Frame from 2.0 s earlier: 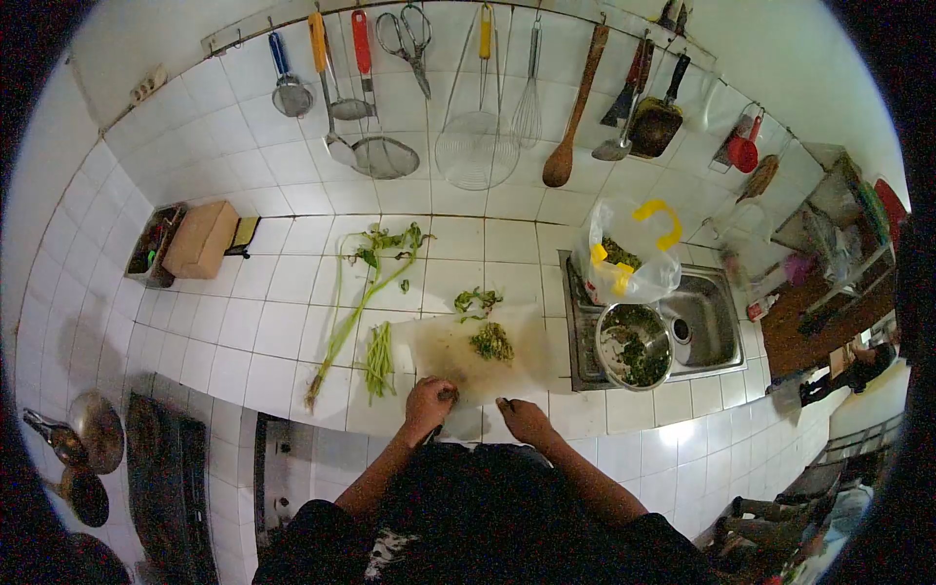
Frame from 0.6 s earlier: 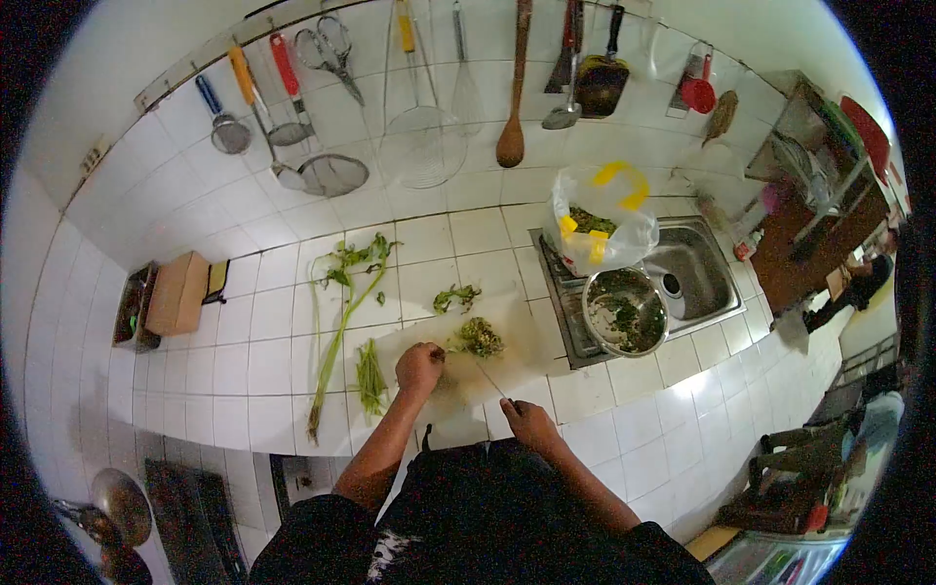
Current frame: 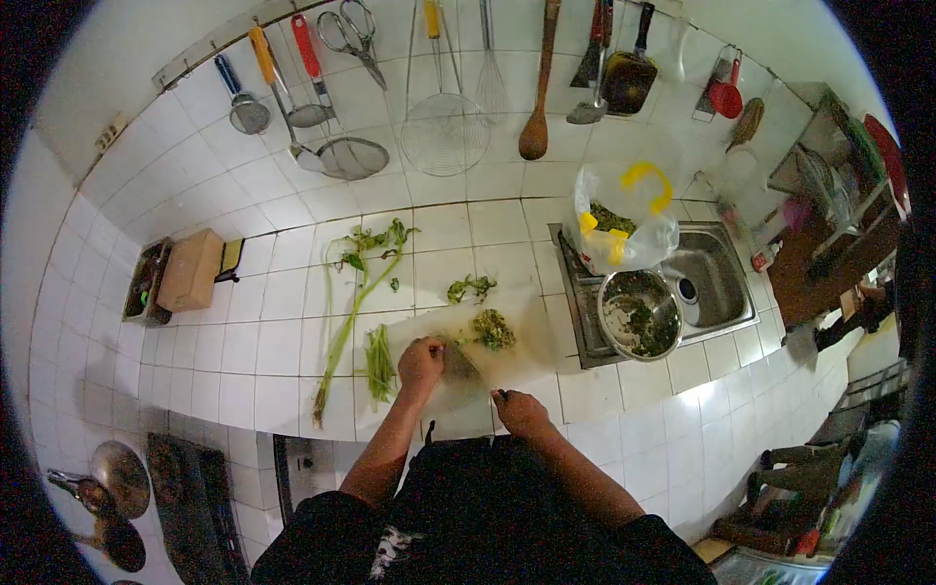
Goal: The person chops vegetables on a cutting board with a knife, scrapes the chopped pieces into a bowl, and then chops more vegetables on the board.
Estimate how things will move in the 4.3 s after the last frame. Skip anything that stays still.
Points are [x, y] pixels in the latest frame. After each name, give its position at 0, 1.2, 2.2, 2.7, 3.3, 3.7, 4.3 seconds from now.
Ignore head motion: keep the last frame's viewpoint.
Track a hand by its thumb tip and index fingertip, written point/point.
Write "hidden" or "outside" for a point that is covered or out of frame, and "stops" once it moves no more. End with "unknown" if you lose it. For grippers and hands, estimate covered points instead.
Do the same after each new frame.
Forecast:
kitchen knife: [478, 371] [484, 367] [501, 372] [492, 372] [483, 365] [492, 371] [507, 370]
handful of green stems: [442, 345] [459, 342] [462, 332] [460, 338] [459, 339] [458, 333] [464, 337]
left hand: [441, 348]/[436, 345] [456, 348]/[454, 341] [462, 333]/[458, 332] [459, 341]/[454, 337] [454, 344]/[451, 337] [453, 330]/[452, 330] [472, 341]/[464, 332]
right hand: [494, 392]/[504, 404] [495, 388]/[509, 402] [518, 392]/[524, 409] [508, 393]/[519, 412] [498, 385]/[511, 399] [506, 392]/[516, 408] [517, 390]/[524, 408]

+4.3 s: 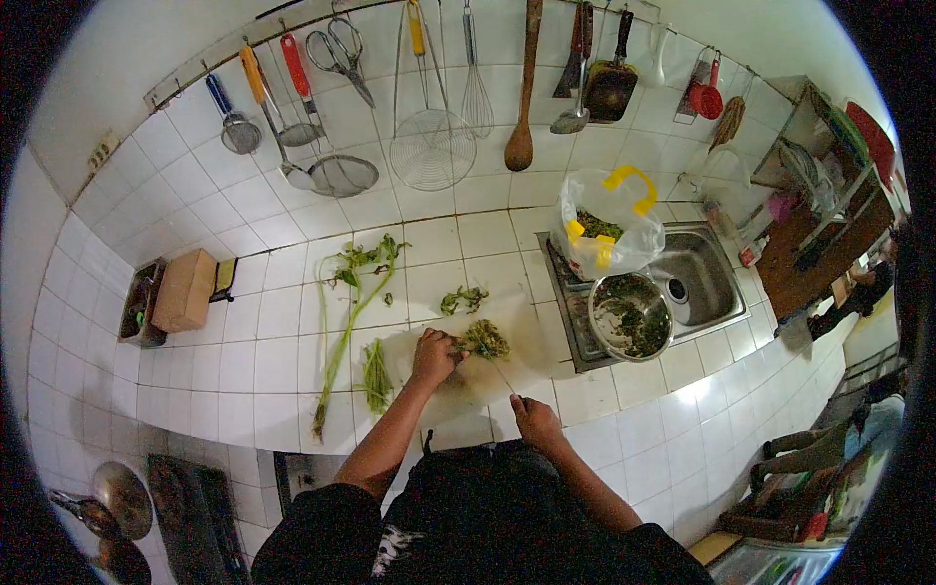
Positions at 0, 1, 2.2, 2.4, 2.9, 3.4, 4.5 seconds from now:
kitchen knife: [503, 377] [484, 382] [482, 378] [481, 380] [497, 369] [490, 378] [508, 383]
left hand: [467, 351]/[458, 343] [450, 354]/[449, 348] [450, 358]/[448, 350] [450, 357]/[447, 350] [453, 356]/[450, 349] [448, 354]/[444, 348] [460, 353]/[458, 336]

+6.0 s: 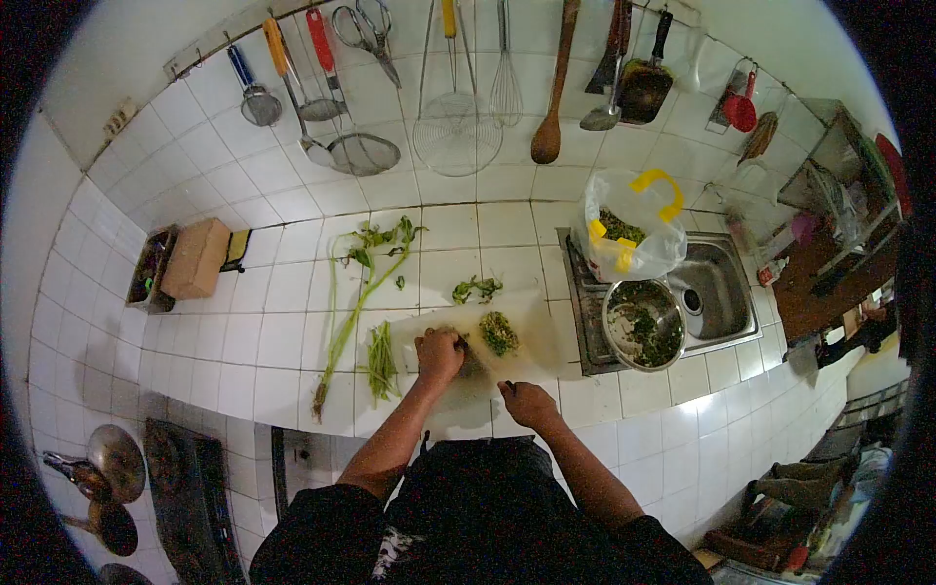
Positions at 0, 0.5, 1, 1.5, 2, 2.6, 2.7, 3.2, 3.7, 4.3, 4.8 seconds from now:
kitchen knife: [486, 366] [506, 379] [509, 369] [480, 363] [515, 377] [532, 366] [532, 364] [545, 371] [566, 369] [601, 367] [619, 384]
white plastic cutting board: [477, 345] [477, 345] [477, 345] [477, 345] [477, 345] [477, 345] [477, 345] [483, 346] [490, 358] [507, 363] [556, 358]
pile of chopped greens: [499, 333] [499, 333] [502, 332] [498, 335] [500, 334] [503, 330] [503, 330] [509, 328] [517, 337] [534, 340] [599, 335]
left hand: [459, 349]/[456, 342] [461, 337]/[460, 330] [437, 358]/[431, 349] [443, 383]/[435, 366] [495, 373]/[487, 340] [461, 396]/[448, 373] [464, 394]/[454, 372] [422, 369]/[401, 347] [433, 377]/[426, 368] [439, 393]/[433, 380] [505, 388]/[495, 368]
right hand: [501, 384]/[513, 398] [519, 398]/[526, 416] [515, 387]/[524, 401] [484, 379]/[497, 392] [528, 404]/[533, 422] [547, 388]/[555, 408] [545, 384]/[552, 401] [558, 390]/[561, 404] [584, 395]/[580, 406] [622, 405]/[613, 417] [643, 423]/[638, 433]

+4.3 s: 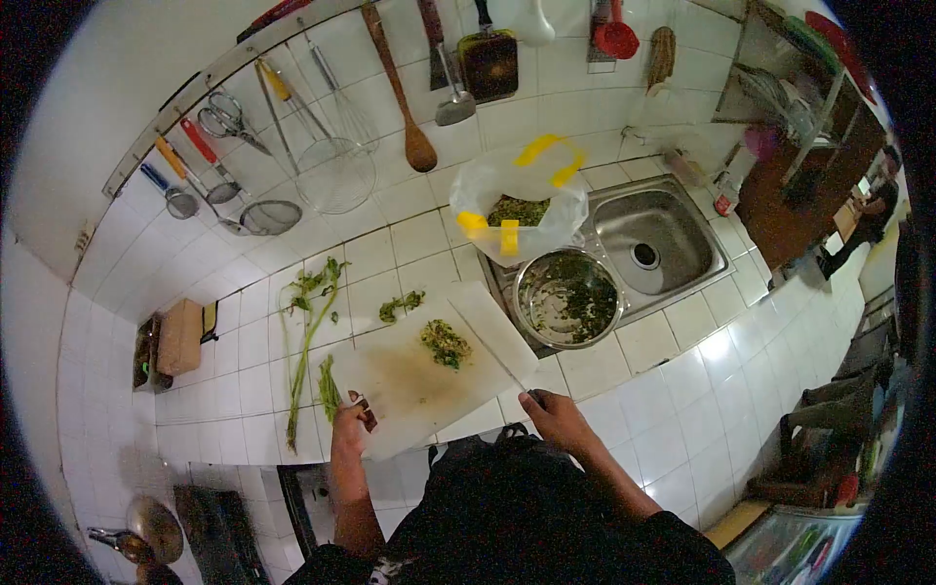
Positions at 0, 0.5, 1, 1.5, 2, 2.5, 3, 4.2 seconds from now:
kitchen knife: [496, 358] [512, 374] [525, 350] [535, 326] [589, 300] [564, 315] [542, 331] [568, 318]
white plastic cutting board: [436, 370] [467, 357] [490, 348] [496, 340] [499, 334] [498, 342] [495, 353] [480, 356]
pile of chopped greens: [446, 344] [494, 325] [516, 315] [525, 307] [588, 290] stops
left hand: [365, 410]/[357, 399] [399, 396]/[384, 379] [420, 370]/[412, 357] [422, 370]/[413, 349] [421, 357]/[414, 341] [424, 363]/[415, 338] [418, 362]/[399, 330] [409, 374]/[401, 345]
right hand: [523, 394]/[531, 407] [546, 411]/[557, 421] [553, 384]/[563, 397] [561, 362]/[569, 375] [606, 331]/[612, 351] [584, 348]/[591, 365] [567, 367]/[578, 378] [592, 356]/[604, 371]

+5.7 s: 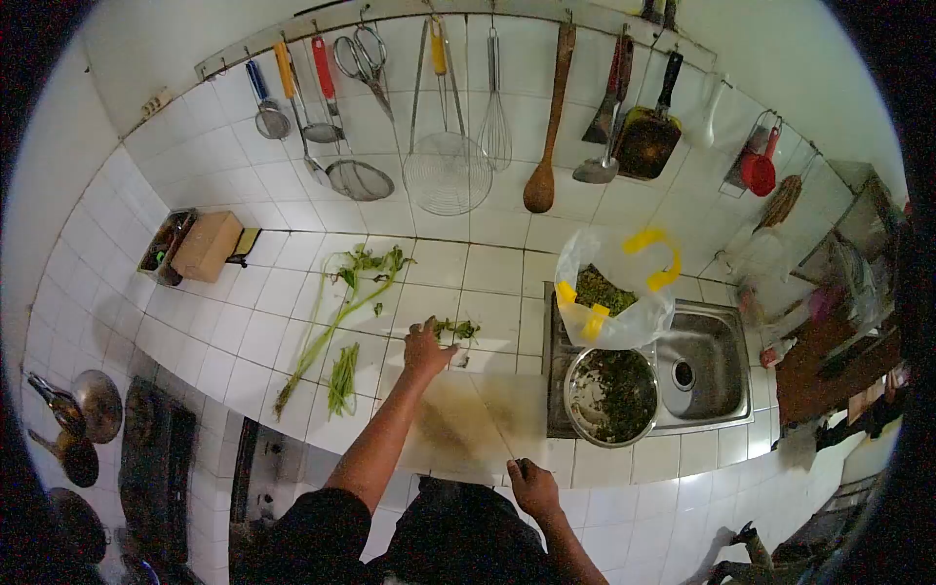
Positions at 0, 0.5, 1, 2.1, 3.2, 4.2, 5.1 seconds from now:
kitchen knife: [500, 434] [522, 451] [498, 432] [470, 436] [491, 447] [485, 438] [474, 424]
small bunch of leafy greens: [455, 329] [465, 334] [457, 405] [454, 401] [456, 398] stops
left hand: [456, 347]/[432, 316] [469, 337]/[467, 331] [458, 407]/[454, 400] [445, 413]/[443, 405] [454, 396]/[449, 388] [454, 405]/[452, 397] [446, 402]/[444, 396]
right hand: [511, 462]/[517, 471] [530, 476]/[533, 485] [508, 464]/[512, 474] [478, 458]/[486, 469] [507, 482]/[512, 493] [496, 462]/[504, 475] [483, 445]/[494, 460]

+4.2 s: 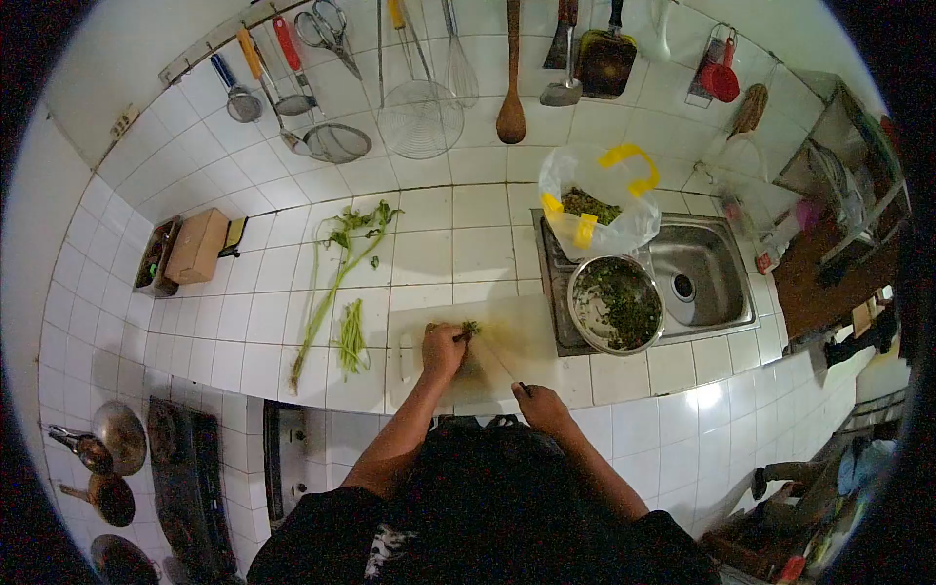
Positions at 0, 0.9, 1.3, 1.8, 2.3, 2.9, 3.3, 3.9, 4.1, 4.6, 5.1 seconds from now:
kitchen knife: [500, 363] [487, 353] [498, 363] [522, 363] [518, 365] [502, 359] [498, 353] [523, 353] [530, 355] [519, 367] [515, 366]
small bunch of leafy greens: [467, 331] [464, 325] [466, 323] [472, 329] [477, 329] [476, 329] [477, 328] [484, 323] [485, 326] stops
left hand: [464, 339]/[461, 331] [456, 337]/[453, 331] [453, 311]/[452, 310] [475, 341]/[476, 317] [477, 333]/[477, 327] [471, 336]/[469, 329] [471, 332]/[469, 326] [488, 328]/[485, 316] [492, 335]/[488, 320] [491, 336]/[484, 333] [483, 339]/[479, 331]
right hand: [515, 384]/[526, 399] [500, 370]/[513, 387] [515, 386]/[525, 401] [538, 392]/[542, 410] [534, 393]/[539, 405] [517, 380]/[527, 399] [511, 371]/[520, 385] [540, 383]/[542, 397] [544, 384]/[544, 403] [532, 390]/[540, 406] [528, 389]/[539, 405]

